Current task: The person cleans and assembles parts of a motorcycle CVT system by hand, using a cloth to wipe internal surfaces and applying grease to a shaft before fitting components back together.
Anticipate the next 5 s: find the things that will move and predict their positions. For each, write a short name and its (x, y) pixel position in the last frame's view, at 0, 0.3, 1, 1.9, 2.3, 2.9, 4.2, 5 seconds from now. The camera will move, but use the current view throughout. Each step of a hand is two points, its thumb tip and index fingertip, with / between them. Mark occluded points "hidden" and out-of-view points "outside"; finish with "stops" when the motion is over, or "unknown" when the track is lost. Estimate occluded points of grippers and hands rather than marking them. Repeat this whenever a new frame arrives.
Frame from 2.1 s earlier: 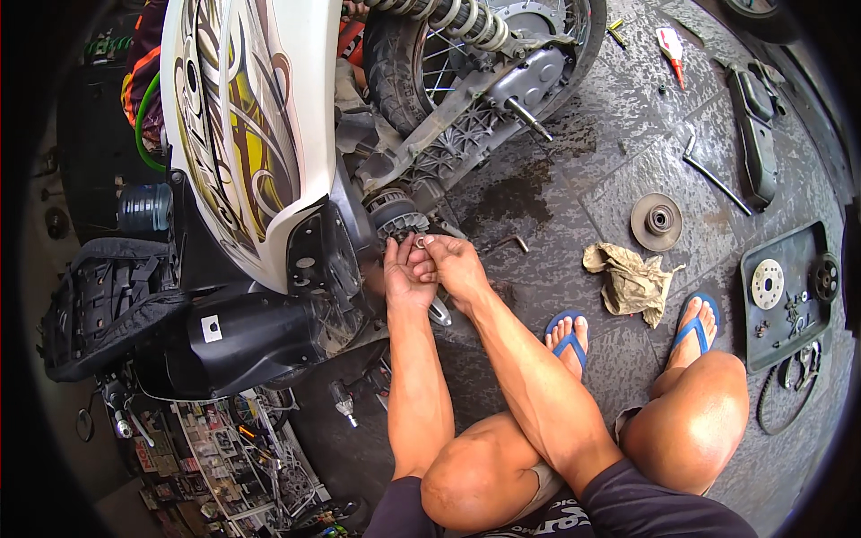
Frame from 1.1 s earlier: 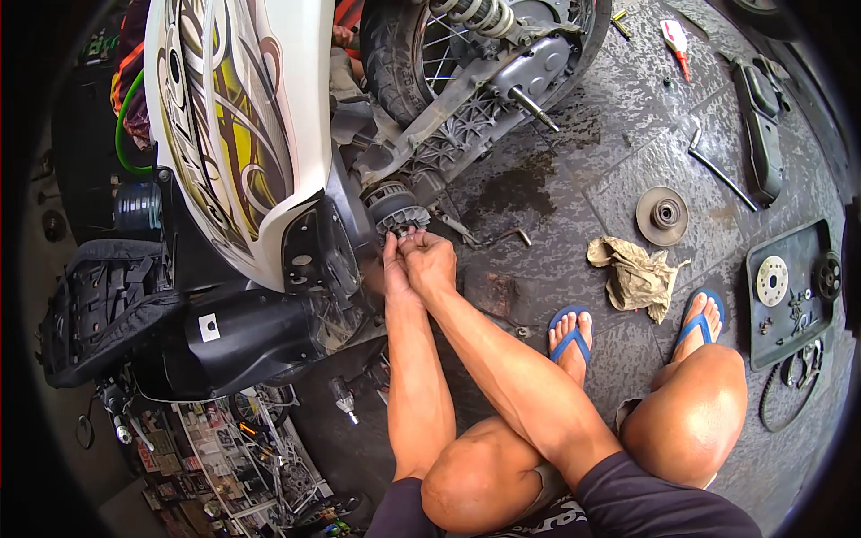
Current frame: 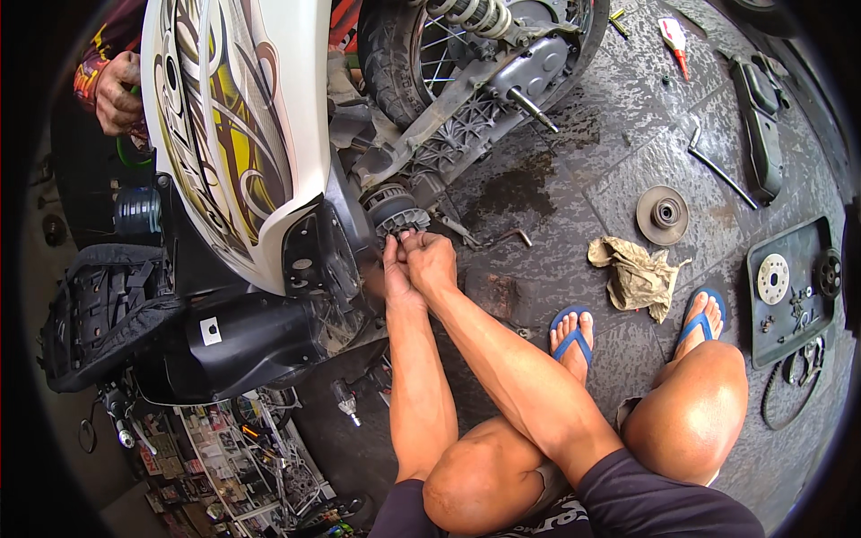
left hand: (385, 236)/(401, 232) (387, 234)/(405, 232) (385, 235)/(409, 230) (398, 231)/(422, 229) (389, 236)/(407, 234) (359, 236)/(391, 241) (531, 397)/(533, 395) (486, 476)/(479, 484)
right hand: (406, 233)/(406, 250) (406, 231)/(402, 249) (420, 226)/(419, 246) (431, 227)/(433, 244) (406, 232)/(411, 236) (397, 234)/(399, 250) (698, 148)/(696, 147) (712, 186)/(714, 177)

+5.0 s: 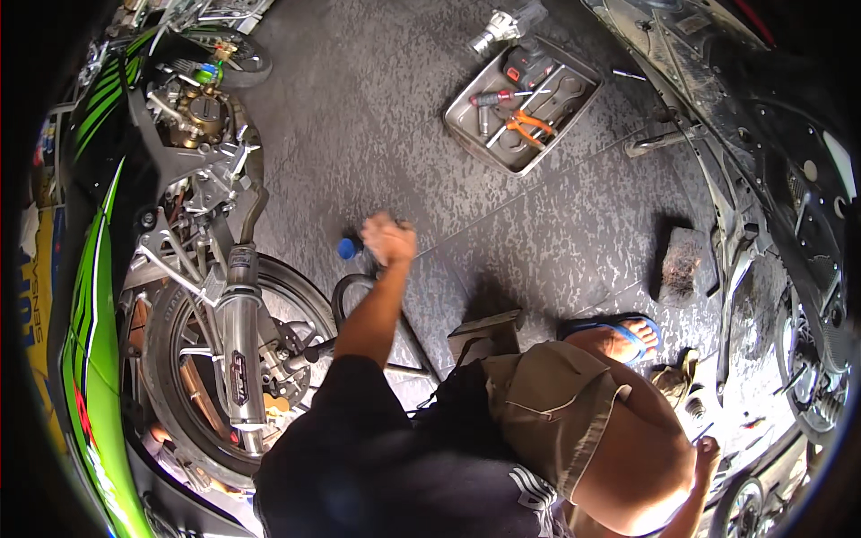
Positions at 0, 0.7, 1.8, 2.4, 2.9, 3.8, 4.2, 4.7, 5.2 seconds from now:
small grease jar: (352, 250) (408, 184) (757, 422) (757, 382) (769, 400) (776, 415) (772, 393) stops
blue jar lid: (347, 247) (406, 176) (724, 403) (727, 382) (742, 391) stops
left hand: (402, 224)/(385, 218) (410, 173)/(394, 159) (723, 383)/(725, 368) (724, 316)/(713, 344) (737, 327)/(731, 340) (737, 334)/(733, 343) (731, 314)/(725, 333) (712, 309)/(705, 303) (693, 321)/(693, 312)
right hand: (700, 441)/(702, 442) (704, 451)/(707, 448) (714, 394)/(696, 378) (712, 377)/(726, 375) (712, 383)/(726, 360) (714, 378)/(722, 351) (723, 372)/(731, 354) (720, 370)/(728, 351) (730, 383)/(739, 360)

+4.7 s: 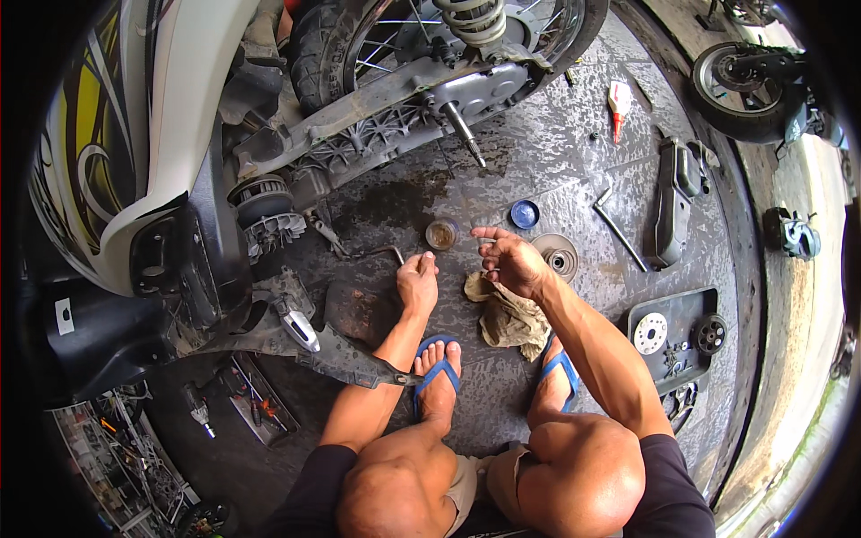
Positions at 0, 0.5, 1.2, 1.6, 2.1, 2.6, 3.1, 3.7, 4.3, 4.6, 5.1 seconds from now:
left hand: (430, 252)/(430, 253) (439, 283)/(437, 273) (433, 261)/(452, 272) (461, 161)/(478, 167) (480, 149)/(492, 155) (479, 147)/(493, 154) (486, 141)/(495, 152) (479, 151)/(494, 158) (476, 184)/(481, 193) (460, 222)/(470, 222) (425, 270)/(442, 264)
right hand: (490, 253)/(476, 231) (500, 247)/(480, 222) (492, 139)/(466, 112) (485, 156)/(458, 116) (492, 158)/(462, 112) (503, 152)/(472, 110) (501, 149)/(477, 114) (495, 159)/(469, 110) (501, 137)/(466, 109) (510, 138)/(467, 106) (519, 149)/(478, 136)

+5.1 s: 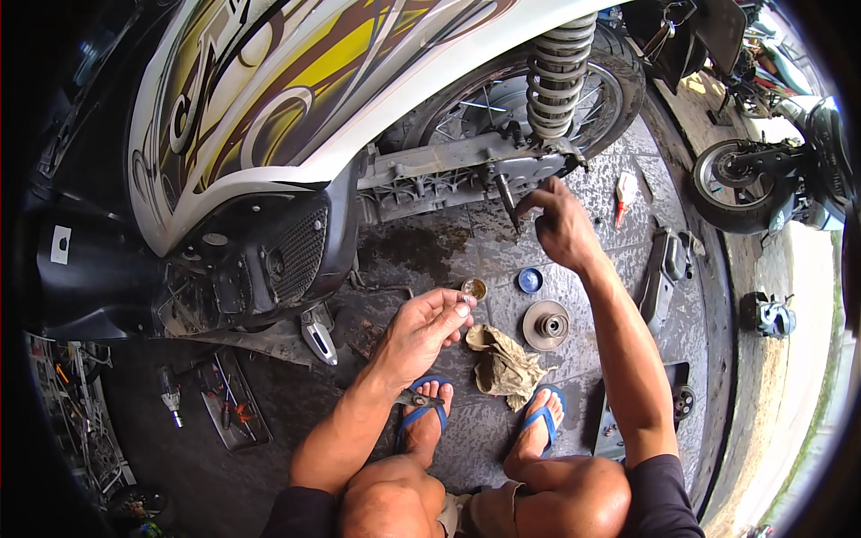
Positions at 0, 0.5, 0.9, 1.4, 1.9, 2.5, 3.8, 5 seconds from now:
beige rag: (507, 366) (507, 366) (507, 366) (507, 366) (507, 366) (507, 366) (507, 366) (550, 377)
left hand: (464, 307)/(475, 305) (425, 296)/(441, 292) (418, 297)/(433, 295) (416, 294)/(431, 292) (456, 447)/(494, 426) (479, 303)/(457, 257) (464, 303)/(440, 270) (546, 400)/(553, 372)
right hand: (549, 223)/(519, 206) (502, 320)/(490, 288) (485, 322)/(485, 282) (523, 264)/(518, 235) (532, 264)/(524, 237) (491, 320)/(477, 285) (487, 318)/(492, 313) (565, 378)/(589, 347)

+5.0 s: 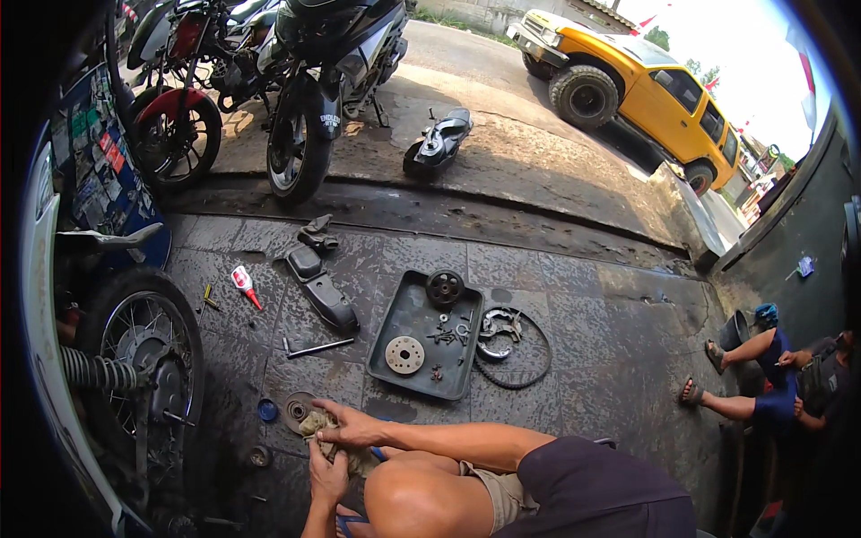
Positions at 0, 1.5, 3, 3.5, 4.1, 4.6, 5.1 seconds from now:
beige rag: (331, 437) (496, 395) (475, 400) stops
round perforated metal clutch plate: (405, 354) (405, 354) (339, 379) (312, 368) (322, 369) (311, 377) (308, 353)
left hand: (342, 451)/(326, 433) (365, 474)/(362, 472) (303, 380)/(329, 355) (274, 362)/(293, 340) (292, 356)/(302, 337) (290, 369)/(290, 341) (296, 366)/(291, 336)
right hand: (320, 433)/(314, 397) (475, 386)/(469, 352) (353, 360)/(355, 315) (376, 383)/(342, 351) (365, 384)/(335, 354) (363, 377)/(356, 362) (353, 375)/(311, 337)

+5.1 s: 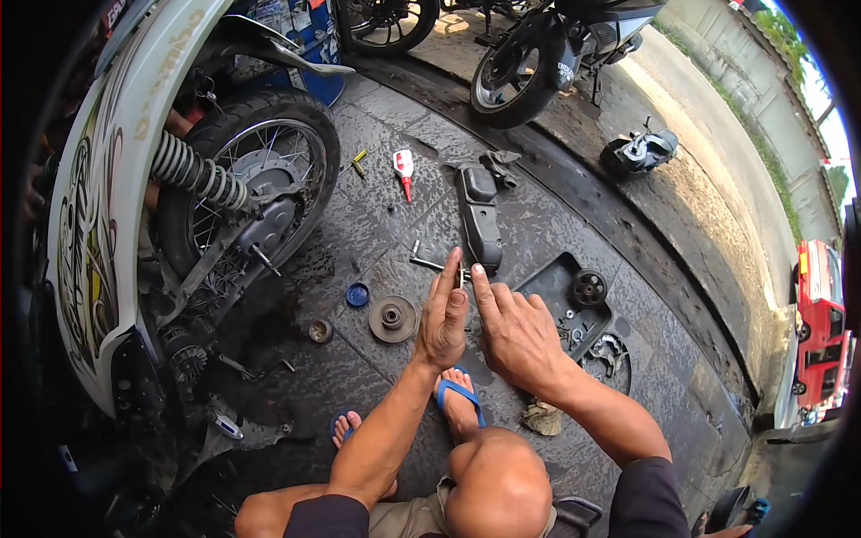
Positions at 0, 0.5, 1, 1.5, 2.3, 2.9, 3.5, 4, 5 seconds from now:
round perforated metal clutch plate: (460, 278) (468, 301) (426, 313) (426, 333) (430, 342) (425, 341) (427, 336) (439, 327) (454, 324)
small dark rubber dampers: (532, 358) (532, 358) (532, 358) (532, 358) (532, 358) (532, 358) (526, 350) (527, 342) (461, 341)
left hand: (454, 290)/(453, 253) (473, 317)/(476, 270) (437, 299)/(428, 282) (410, 311)/(433, 303) (411, 318)/(439, 311) (412, 320)/(437, 313) (408, 312)/(435, 306) (412, 302)/(450, 296) (419, 300)/(458, 284)
right hand: (496, 329)/(484, 270) (497, 327)/(492, 307) (460, 374)/(470, 337) (546, 357)/(547, 350) (552, 358)/(553, 354) (540, 363)/(543, 359) (530, 344)/(526, 342) (527, 331)/(525, 334) (466, 353)/(462, 346)

